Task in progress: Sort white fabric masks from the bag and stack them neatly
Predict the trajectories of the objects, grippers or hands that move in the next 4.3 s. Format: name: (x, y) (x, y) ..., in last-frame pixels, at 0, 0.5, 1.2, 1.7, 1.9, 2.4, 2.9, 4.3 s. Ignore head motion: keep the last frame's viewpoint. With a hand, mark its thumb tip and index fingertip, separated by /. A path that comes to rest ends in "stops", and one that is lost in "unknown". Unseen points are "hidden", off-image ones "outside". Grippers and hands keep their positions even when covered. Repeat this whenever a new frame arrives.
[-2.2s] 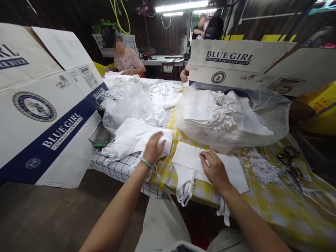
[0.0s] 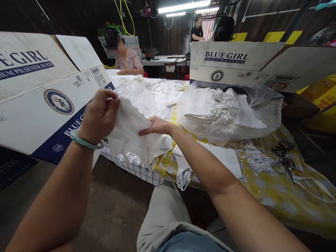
white strapped fabric garment: (134, 133) (199, 190) (207, 157) (204, 157) stops
white strapped fabric garment: hidden (149, 134) (149, 134) (149, 134) (149, 134) (149, 134) (147, 134) (141, 120)
right hand: (141, 135)/(139, 131) (250, 192)/(245, 189) (239, 151)/(237, 154) (225, 152)/(227, 145) (220, 155)/(224, 147) (220, 154)/(224, 147) (172, 132)/(172, 132) (178, 110)/(176, 109)

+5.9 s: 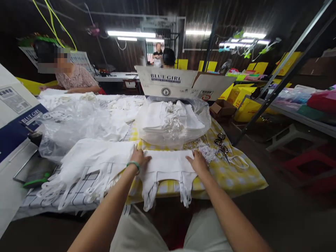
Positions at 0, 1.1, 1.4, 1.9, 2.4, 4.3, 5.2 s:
white strapped fabric garment: (168, 167) (167, 164) (168, 157) (172, 108) (159, 116) (161, 115) (167, 115)
small stack of white garments: (168, 170) (167, 166) (169, 163) (173, 105) (159, 113) (161, 116) (167, 117)
white strapped fabric garment: (94, 160) (94, 160) (94, 160) (94, 160) (94, 160) (94, 160) (102, 156)
left hand: (148, 156)/(144, 153) (150, 155)/(147, 153) (135, 156)/(136, 150) (162, 113)/(161, 112) (150, 110)/(148, 115) (149, 108)/(148, 107) (81, 151)/(78, 152)
right hand: (188, 155)/(192, 154) (187, 155)/(187, 151) (205, 144)/(200, 140) (188, 75)/(186, 76) (160, 95)/(160, 97) (150, 102)/(151, 101) (122, 150)/(125, 149)

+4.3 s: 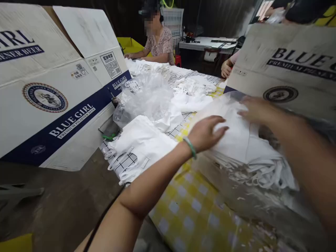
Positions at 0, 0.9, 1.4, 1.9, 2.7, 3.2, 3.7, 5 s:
white strapped fabric garment: (236, 137) (248, 145) stops
small stack of white garments: (236, 140) (246, 150) stops
white strapped fabric garment: (143, 143) (144, 147) (130, 157) hidden (196, 230) (199, 240) stops
left hand: (226, 127)/(225, 122) (134, 130)/(133, 128) (136, 136)/(140, 126) (101, 201)/(116, 183) (177, 179)/(174, 179) (193, 211)/(196, 186) (136, 131)/(135, 125) (134, 127)/(134, 123)
right hand: (230, 108)/(233, 104) (161, 155)/(165, 156) (148, 156)/(152, 153) unknown

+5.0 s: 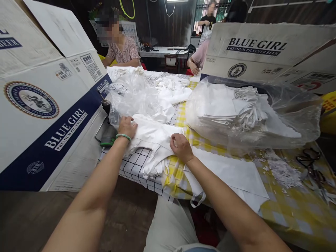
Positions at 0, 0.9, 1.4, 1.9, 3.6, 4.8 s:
white strapped fabric garment: (152, 139) (137, 140) (213, 151) (287, 212) (219, 164) (221, 165)
right hand: (173, 140)/(171, 140) (187, 127)/(182, 124) outside outside (265, 165)/(268, 159) (274, 243)/(268, 238)

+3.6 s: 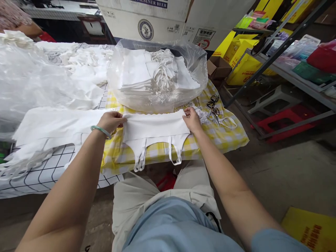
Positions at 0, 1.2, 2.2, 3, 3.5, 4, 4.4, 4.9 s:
left hand: (127, 120)/(123, 119) (171, 130)/(173, 121) (138, 121)/(143, 118) (142, 137)/(143, 126) (167, 133)/(171, 132) (166, 135)/(171, 132) (168, 130)/(171, 129) (169, 128)/(170, 130)
right hand: (184, 116)/(185, 111) (183, 163)/(183, 162) (182, 164)/(179, 159) (132, 186)/(134, 183) (172, 137)/(176, 139) (172, 137)/(173, 138) (172, 131)/(173, 129) (173, 127)/(172, 129)

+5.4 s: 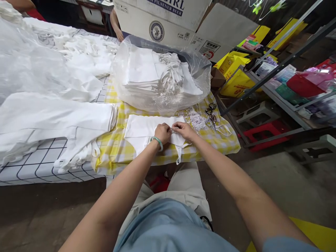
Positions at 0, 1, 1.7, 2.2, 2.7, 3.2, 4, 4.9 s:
white strapped fabric garment: (154, 130) (157, 130) (158, 131) (157, 131) (156, 130) (161, 135) (157, 130) (160, 132)
left hand: (170, 130)/(170, 132) (172, 142)/(176, 138) (180, 150)/(185, 147) (184, 148)/(190, 143) (183, 133)/(175, 135) (178, 132)/(174, 131) (180, 148)/(185, 148) (180, 153)/(187, 152)
right hand: (171, 128)/(172, 129) (182, 160)/(182, 157) (201, 168)/(198, 161) (195, 149)/(190, 147) (183, 135)/(182, 133) (183, 137)/(176, 121) (181, 160)/(180, 158) (214, 171)/(206, 165)

